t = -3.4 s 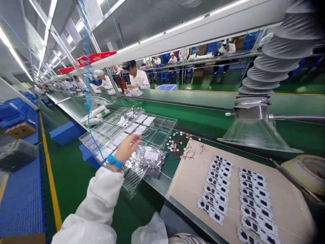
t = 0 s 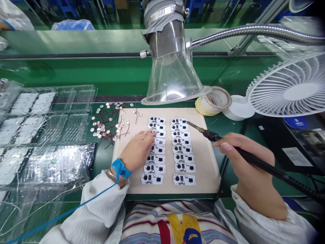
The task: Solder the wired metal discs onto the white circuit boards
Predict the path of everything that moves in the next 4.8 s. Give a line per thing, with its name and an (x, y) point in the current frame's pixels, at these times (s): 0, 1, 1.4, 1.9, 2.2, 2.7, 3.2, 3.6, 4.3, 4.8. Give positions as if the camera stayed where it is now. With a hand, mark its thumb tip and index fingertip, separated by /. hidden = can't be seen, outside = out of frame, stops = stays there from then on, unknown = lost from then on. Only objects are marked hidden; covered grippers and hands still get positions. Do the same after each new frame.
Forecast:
black soldering iron: (244, 155) (183, 119) (182, 119) (182, 119) (182, 120) (181, 122) (180, 126) (181, 125) (182, 125) (180, 127)
thin silver solder wire: (63, 193) (83, 172) stops
left hand: (153, 144)/(157, 143) (131, 129)/(131, 133) (132, 129)/(132, 133) stops
right hand: (222, 146)/(218, 151) (168, 117)/(170, 119) (169, 118)/(170, 120) (169, 118)/(170, 120) (169, 119)/(170, 120) (167, 120)/(170, 122) (164, 123)/(164, 121) (166, 122)/(166, 120) (165, 122)/(166, 120) (163, 122)/(163, 121)

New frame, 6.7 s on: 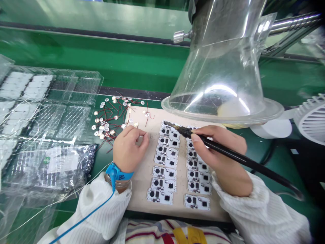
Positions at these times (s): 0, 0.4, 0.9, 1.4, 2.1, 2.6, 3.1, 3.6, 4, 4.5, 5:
black soldering iron: (217, 146) (189, 164) (212, 135) (210, 133) (208, 135) (208, 140) (218, 141) (212, 143) (209, 143) (210, 147) (211, 153)
thin silver solder wire: (76, 190) (78, 210) (71, 194) (75, 189) (74, 189) (75, 189) (74, 189) (72, 201) stops
left hand: (143, 134)/(144, 138) (159, 165)/(162, 168) (140, 132)/(140, 136) (139, 132)/(140, 137) (140, 133)/(140, 136) (140, 133)/(141, 136) (141, 133)/(141, 136) (137, 144)/(138, 148) (138, 142)/(139, 146) stops
right hand: (194, 137)/(196, 136) (184, 156)/(175, 153) (189, 128)/(193, 127) (188, 127)/(190, 128) (188, 129)/(190, 130) (187, 132)/(190, 131) (194, 134)/(199, 131) (192, 139)/(195, 140) (188, 139)/(192, 140) (187, 141)/(192, 141) (187, 144)/(189, 144)

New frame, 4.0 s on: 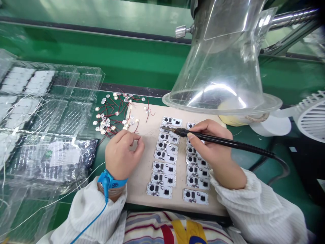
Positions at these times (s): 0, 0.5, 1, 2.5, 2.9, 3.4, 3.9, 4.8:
black soldering iron: (208, 138) (209, 141) (211, 147) (210, 147) (210, 152) (227, 158) (207, 175) (251, 137)
thin silver solder wire: (74, 190) (74, 189) (74, 190) (75, 188) (75, 188) (69, 201) (78, 221) (114, 173)
left hand: (138, 137)/(139, 141) (139, 137)/(140, 140) (139, 137)/(140, 140) (140, 136)/(141, 139) (141, 136)/(141, 139) (140, 143)/(142, 146) (157, 177)/(163, 180) (171, 139)/(171, 143)
right hand: (188, 134)/(192, 135) (187, 136)/(191, 136) (186, 139)/(188, 138) (186, 138)/(190, 138) (187, 140)/(189, 141) (197, 146)/(198, 143) (200, 165)/(193, 164) (228, 131)/(231, 133)

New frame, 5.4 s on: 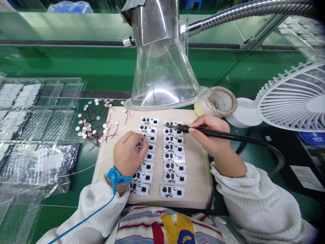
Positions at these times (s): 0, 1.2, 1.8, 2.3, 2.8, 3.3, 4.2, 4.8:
black soldering iron: (211, 133) (210, 136) (222, 136) (206, 139) (200, 141) (194, 141) (194, 146) (193, 148)
thin silver solder wire: (81, 171) (80, 171) (78, 172) (58, 188) (69, 173) (71, 170) stops
left hand: (144, 138)/(144, 142) (145, 137)/(145, 140) (144, 137)/(144, 140) (129, 141)/(128, 144) (134, 132)/(136, 136) (137, 132)/(138, 134) stops
right hand: (191, 129)/(193, 130) (190, 130)/(192, 132) (200, 128)/(202, 130) (183, 132)/(184, 128) (184, 134)/(186, 134) (178, 136)/(180, 134) (178, 138)/(181, 137) (177, 140)/(180, 139)

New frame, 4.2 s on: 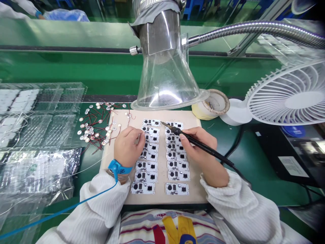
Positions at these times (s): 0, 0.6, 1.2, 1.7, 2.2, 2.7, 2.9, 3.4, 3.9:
black soldering iron: (196, 142) (195, 145) (196, 145) (197, 146) (195, 146) (197, 147) (196, 147) (207, 153) (194, 157)
thin silver solder wire: (79, 173) (80, 172) (79, 173) (79, 173) (80, 173) (79, 173) (79, 173) (76, 179) (72, 194)
left hand: (142, 133)/(144, 135) (142, 133)/(144, 135) (143, 134)/(144, 136) (143, 134)/(144, 136) (144, 135)/(145, 136) (145, 135)/(145, 137) (145, 135)/(145, 137) (144, 139)/(145, 141) (148, 154)/(151, 154)
right hand: (181, 137)/(183, 135) (180, 138)/(182, 137) (181, 139)/(182, 138) (182, 139)/(184, 139) (181, 140)/(183, 140) (183, 140)/(184, 141) (181, 141)/(183, 140) (188, 143)/(190, 141) (183, 146)/(178, 143)

